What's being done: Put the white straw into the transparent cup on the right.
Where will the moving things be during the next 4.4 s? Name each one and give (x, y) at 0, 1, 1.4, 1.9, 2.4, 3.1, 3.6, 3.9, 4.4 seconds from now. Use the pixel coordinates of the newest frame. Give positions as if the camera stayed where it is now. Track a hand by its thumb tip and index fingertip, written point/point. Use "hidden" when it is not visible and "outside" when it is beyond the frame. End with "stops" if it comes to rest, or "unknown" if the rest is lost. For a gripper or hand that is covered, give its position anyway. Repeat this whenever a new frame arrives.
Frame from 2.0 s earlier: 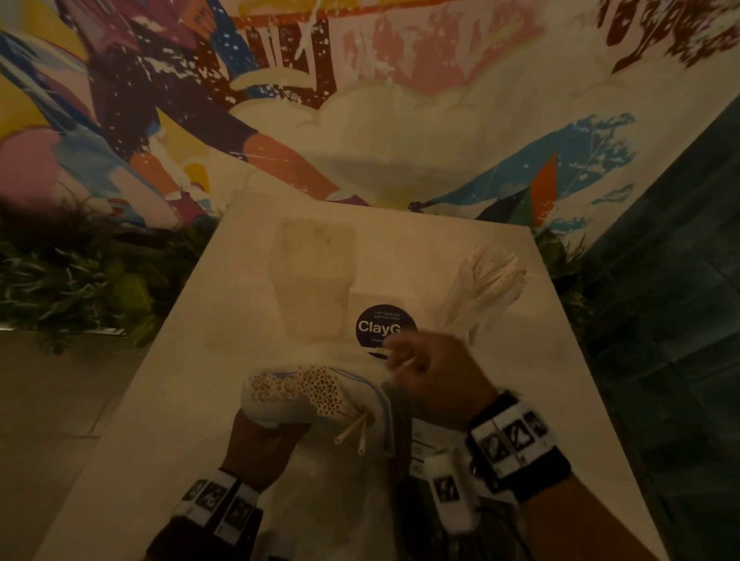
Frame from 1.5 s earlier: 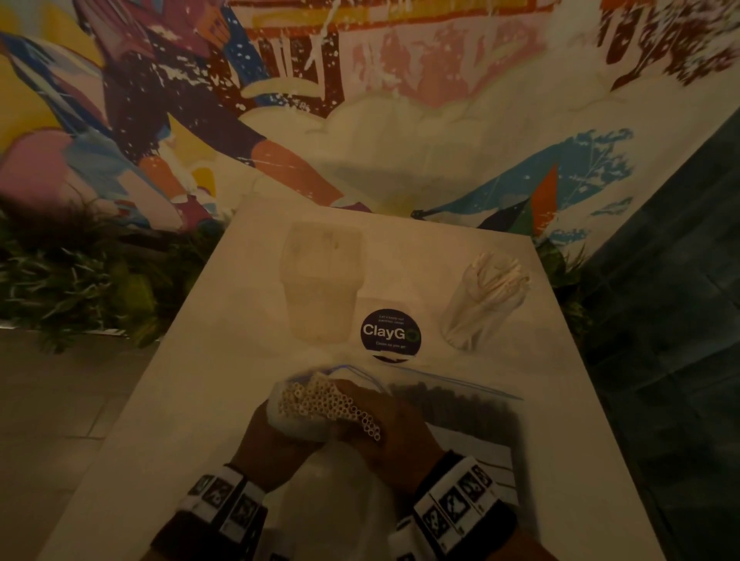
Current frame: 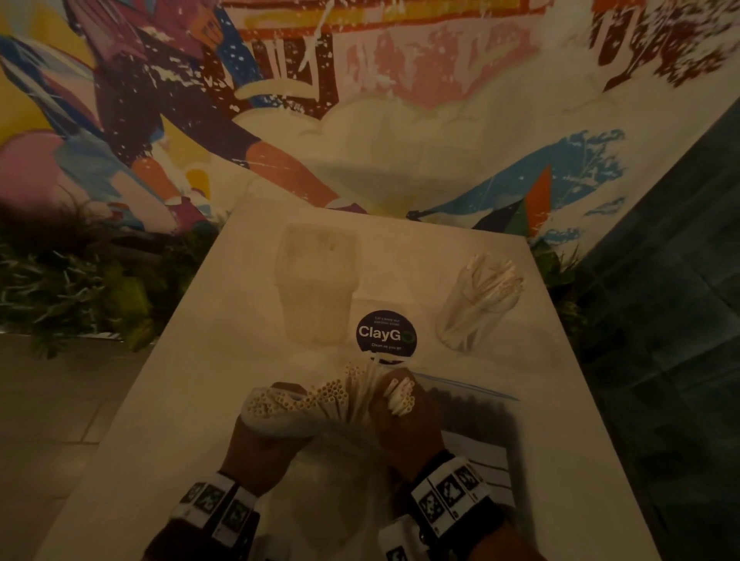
bunch of white straws: (399, 396) (448, 365) (575, 256) (523, 255) (507, 268) hidden hidden hidden hidden
right hand: (377, 388)/(374, 392) (429, 349)/(445, 350) (582, 214)/(599, 225) (501, 241)/(503, 238) (517, 223)/(529, 223) (479, 262)/(489, 248) (433, 372)/(421, 328) (351, 415)/(362, 351) (324, 407)/(355, 411)

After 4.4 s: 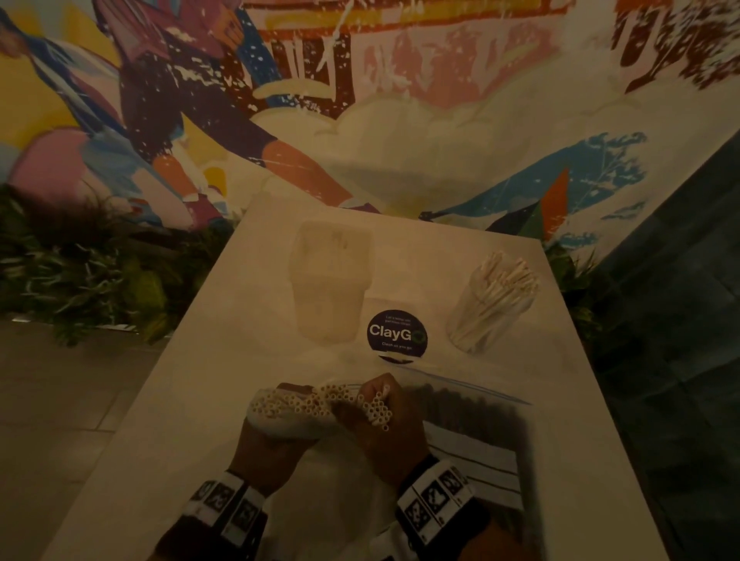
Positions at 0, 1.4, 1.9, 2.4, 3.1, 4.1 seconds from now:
bunch of white straws: (375, 409) (409, 397) (430, 382) (528, 318) (539, 262) hidden
right hand: (335, 402)/(366, 407) (376, 377)/(379, 400) (431, 334)/(417, 360) (578, 231)/(544, 291) (556, 210)/(527, 243) (528, 236)/(571, 221)

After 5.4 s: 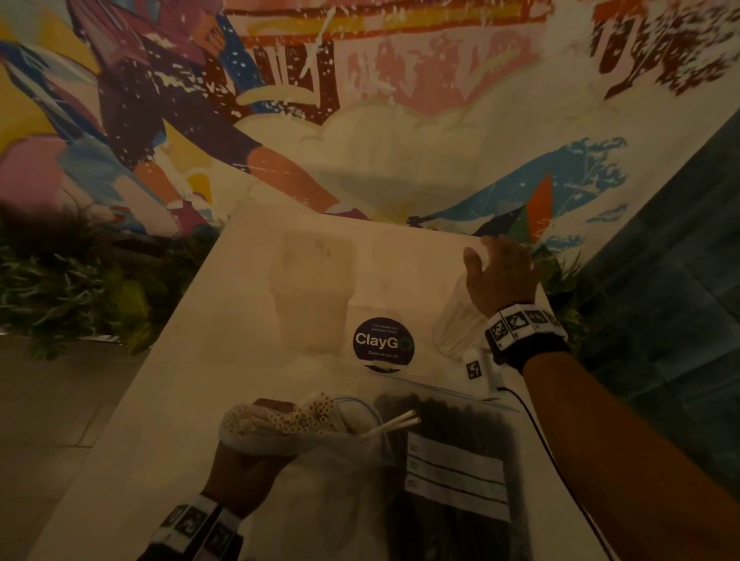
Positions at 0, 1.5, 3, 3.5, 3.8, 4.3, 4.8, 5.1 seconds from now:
bunch of white straws: hidden (343, 410) (388, 398) (429, 383) (495, 356) (571, 246) (534, 255) (524, 259)
left hand: (302, 449)/(296, 416) (330, 433)/(317, 405) (312, 426)/(294, 409) (303, 423)/(292, 405) stops
right hand: (471, 249)/(484, 244) (334, 409)/(318, 400) (346, 394)/(368, 410) (395, 347)/(422, 377) (473, 300)/(465, 338) (591, 189)/(556, 219) (534, 216)/(528, 222) (533, 220)/(514, 240)

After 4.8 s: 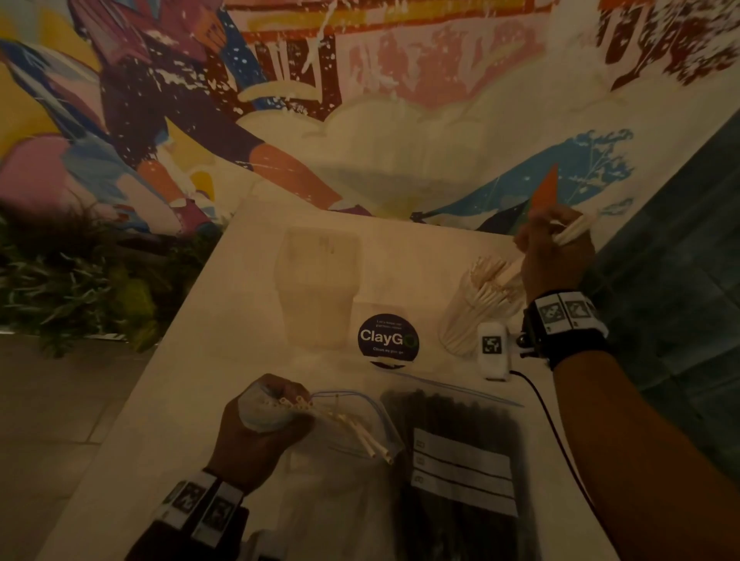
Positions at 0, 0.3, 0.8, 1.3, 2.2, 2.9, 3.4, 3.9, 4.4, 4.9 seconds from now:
clear zip bag of white straws: (316, 431) (316, 432) (316, 430) (317, 429) (318, 430) (311, 429) (291, 439) (300, 437) (309, 436) (310, 436)
bunch of white straws: (541, 250) (530, 254) (515, 248) hidden hidden hidden hidden hidden hidden hidden
bunch of white straws: hidden hidden hidden hidden hidden hidden (321, 427) (338, 425) (369, 398) (377, 394)
left hand: (314, 420)/(297, 407) (313, 418)/(299, 406) (310, 418)/(300, 406) (316, 417)/(299, 404) (313, 420)/(298, 404) (314, 418)/(298, 402) (296, 426)/(293, 405) (311, 422)/(303, 406) stops
right hand: (541, 210)/(535, 216) (539, 214)/(520, 234) (513, 214)/(517, 242) (503, 223)/(519, 204) (484, 256)/(488, 245) (396, 415)/(389, 339) (297, 428)/(293, 397) (309, 416)/(320, 408) (345, 386)/(345, 392) (353, 388)/(346, 402)

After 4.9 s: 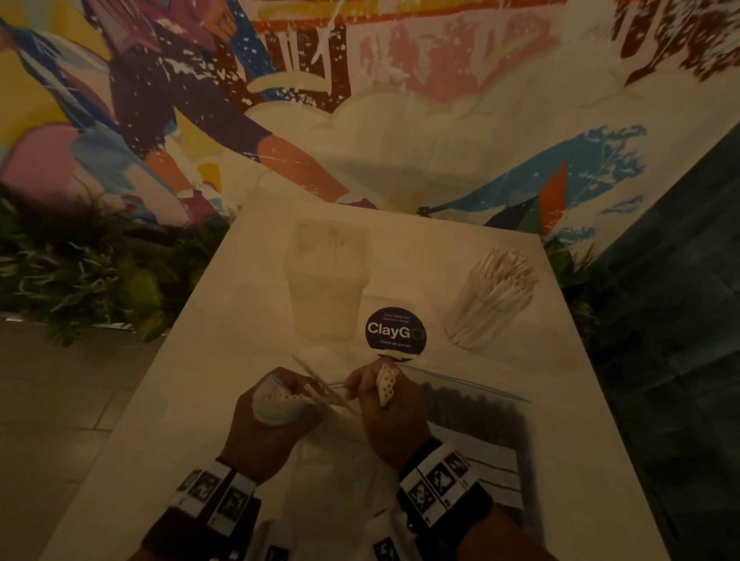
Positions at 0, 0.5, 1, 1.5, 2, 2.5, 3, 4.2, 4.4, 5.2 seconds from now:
bunch of white straws: (386, 385) (386, 394) (433, 379) (411, 365) (427, 323) (596, 219) (549, 249) hidden hidden hidden
left hand: (319, 411)/(313, 395) (318, 411)/(310, 397) (321, 409)/(312, 395) (324, 410)/(314, 396) (322, 413)/(315, 397) (326, 413)/(312, 401) (319, 410)/(312, 397) (325, 409)/(308, 396) (318, 408)/(310, 392) (344, 421)/(331, 401)
right hand: (363, 379)/(356, 392) (367, 399)/(361, 408) (401, 371)/(417, 380) (387, 379)/(383, 382) (395, 308)/(406, 344) (607, 165)/(590, 165) (557, 205)/(529, 230) (476, 241)/(493, 234) (478, 230)/(505, 210) (340, 411)/(338, 391)

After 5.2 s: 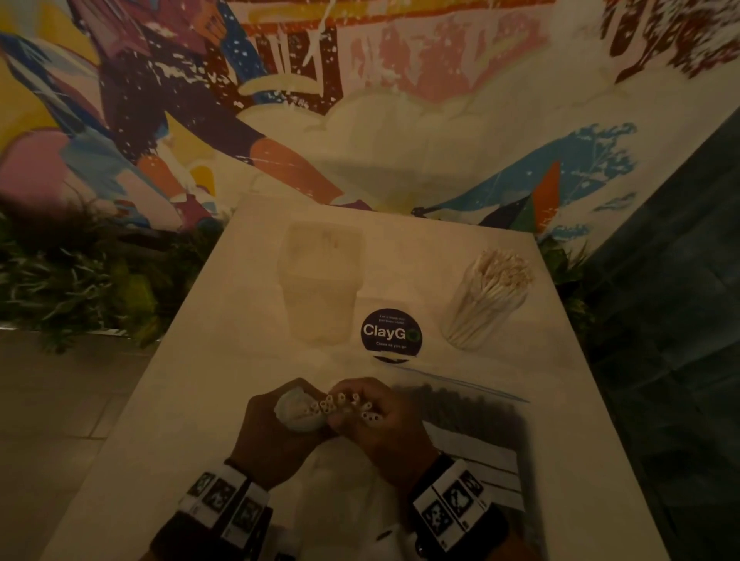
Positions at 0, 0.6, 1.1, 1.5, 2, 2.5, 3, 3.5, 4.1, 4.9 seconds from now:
clear zip bag of white straws: (317, 430) (326, 431) (325, 430) (327, 431) (335, 432) stops
bunch of white straws: (360, 407) (396, 378) (391, 388) (407, 385) (488, 336) (592, 212) (551, 233) (555, 239) (520, 253) hidden
right hand: (334, 415)/(332, 395) (371, 378)/(362, 382) (370, 397)/(366, 403) (378, 376)/(371, 384) (473, 283)/(467, 284) (628, 146)/(590, 188) (562, 188)/(525, 216) (569, 187)/(538, 225) (514, 213)/(516, 210) (454, 268)/(462, 247)

